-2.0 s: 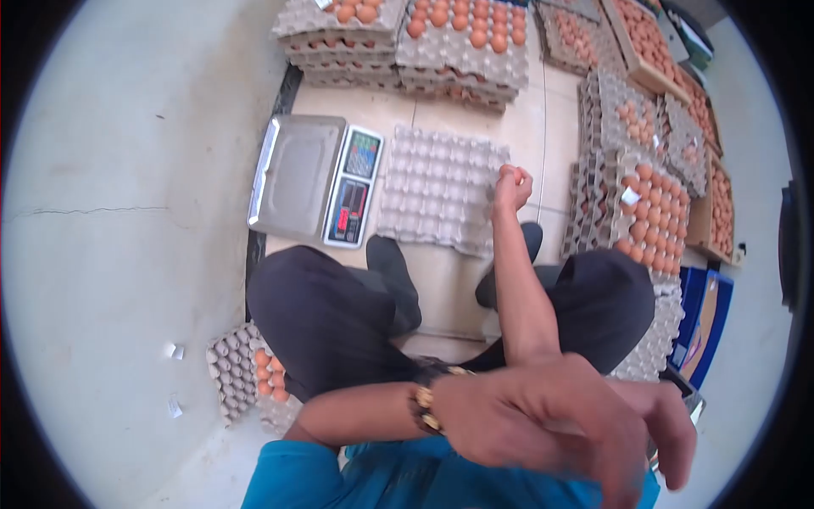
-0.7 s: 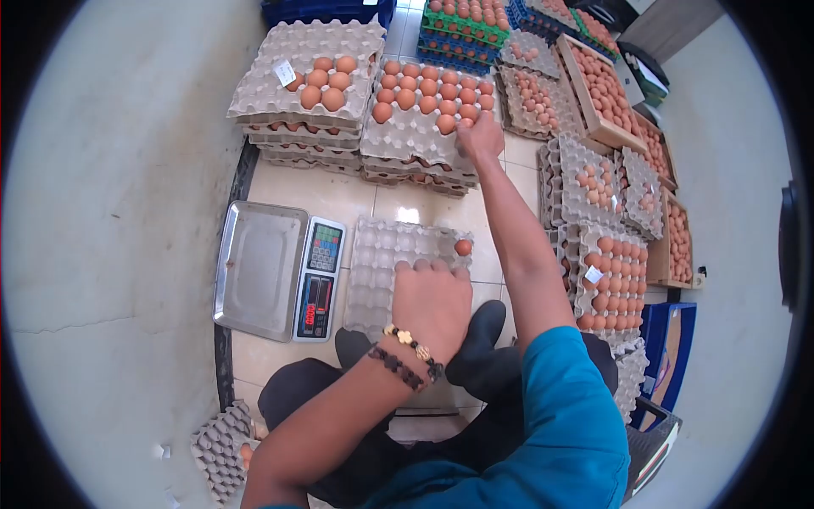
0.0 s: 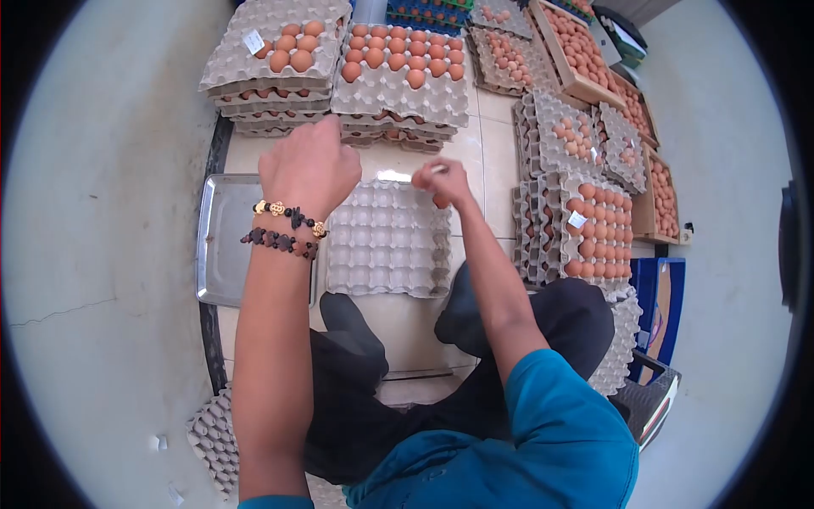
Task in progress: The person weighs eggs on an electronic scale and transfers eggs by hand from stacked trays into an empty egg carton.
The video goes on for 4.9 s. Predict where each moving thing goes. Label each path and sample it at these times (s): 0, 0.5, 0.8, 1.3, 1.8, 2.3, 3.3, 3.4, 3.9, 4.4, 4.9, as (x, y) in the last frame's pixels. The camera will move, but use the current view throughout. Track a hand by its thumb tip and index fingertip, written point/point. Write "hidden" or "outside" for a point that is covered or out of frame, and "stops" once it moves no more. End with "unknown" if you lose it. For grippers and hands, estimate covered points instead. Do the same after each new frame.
brown egg: (421, 178) (424, 199) stops
brown egg: (416, 78) (416, 78) (414, 75) (435, 61) (435, 110) (433, 167) hidden hidden hidden (404, 197) (404, 197)
brown egg: (417, 62) (417, 62) (417, 62) (417, 62) (415, 60) (410, 144) (333, 262) (281, 312) (229, 475) (284, 470) hidden
left hand: (344, 154)/(330, 136) (354, 158)/(337, 138) (395, 182)/(383, 163) (414, 181)/(399, 177) (399, 185)/(390, 175) (333, 133)/(332, 117) (359, 296)/(338, 241) (307, 341)/(273, 283) (239, 479)/(217, 470) (294, 473)/(276, 472) (269, 475)/(249, 474)
right hand: (424, 169)/(425, 169) (430, 166)/(434, 161) (417, 73)/(428, 73) (434, 46)/(430, 53) (415, 60)/(416, 55) (416, 143)/(414, 148) (422, 222)/(331, 215) (405, 262)/(288, 249) (417, 226)/(374, 222) (440, 220)/(408, 217) (452, 150)/(446, 148)

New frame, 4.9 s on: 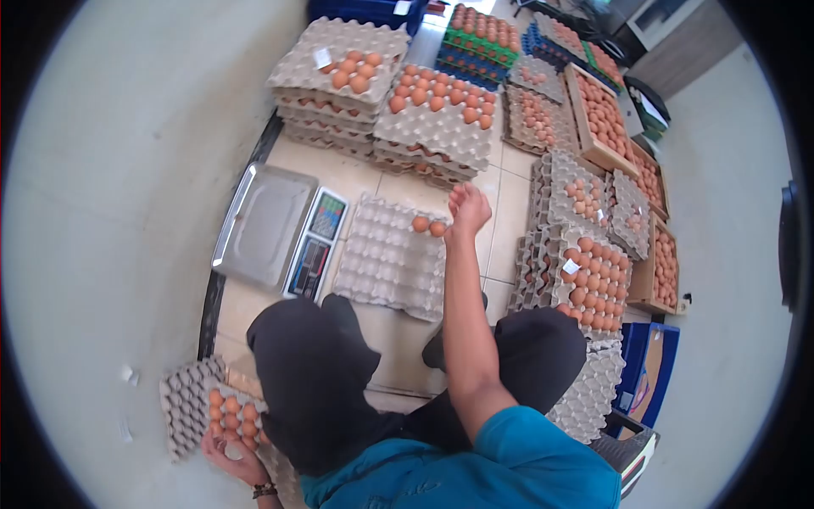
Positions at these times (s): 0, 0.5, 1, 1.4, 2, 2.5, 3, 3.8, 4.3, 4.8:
brown egg: (469, 115) (471, 108) (475, 95) (455, 128) (418, 187) (416, 214) (409, 211) (396, 205) stops
brown egg: (418, 97) (418, 97) (418, 97) (416, 96) (403, 188) (400, 218) (380, 211) (380, 202) stops
brown egg: (397, 104) (397, 104) (397, 104) (397, 104) (397, 104) (397, 104) (397, 104) (398, 101) (372, 210) (361, 219)
left hand: (230, 439)/(210, 430) (441, 275)/(453, 241) (434, 266)/(440, 236) (438, 267)/(440, 243) (474, 262)/(473, 245) (489, 258)/(488, 251) (493, 259)/(490, 255) (483, 169)/(473, 170) (507, 209)/(503, 204) (505, 206)/(500, 201)
right hand: (468, 184)/(463, 182) (468, 115)/(471, 107) (473, 87)/(469, 89) (417, 97)/(417, 92) (403, 187)/(411, 177) (407, 214)/(408, 208) (379, 218)/(381, 201) (395, 107)/(404, 98) (369, 212)/(376, 199) (377, 199)/(379, 194)

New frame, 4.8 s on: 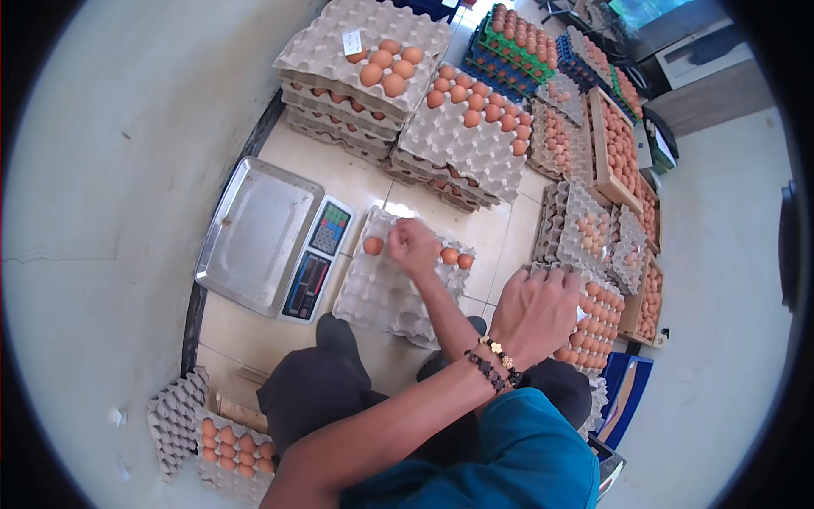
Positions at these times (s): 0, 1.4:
left hand: (567, 298)/(563, 292) (565, 271)/(558, 269)
right hand: (397, 227)/(400, 222) (518, 143)/(529, 148)

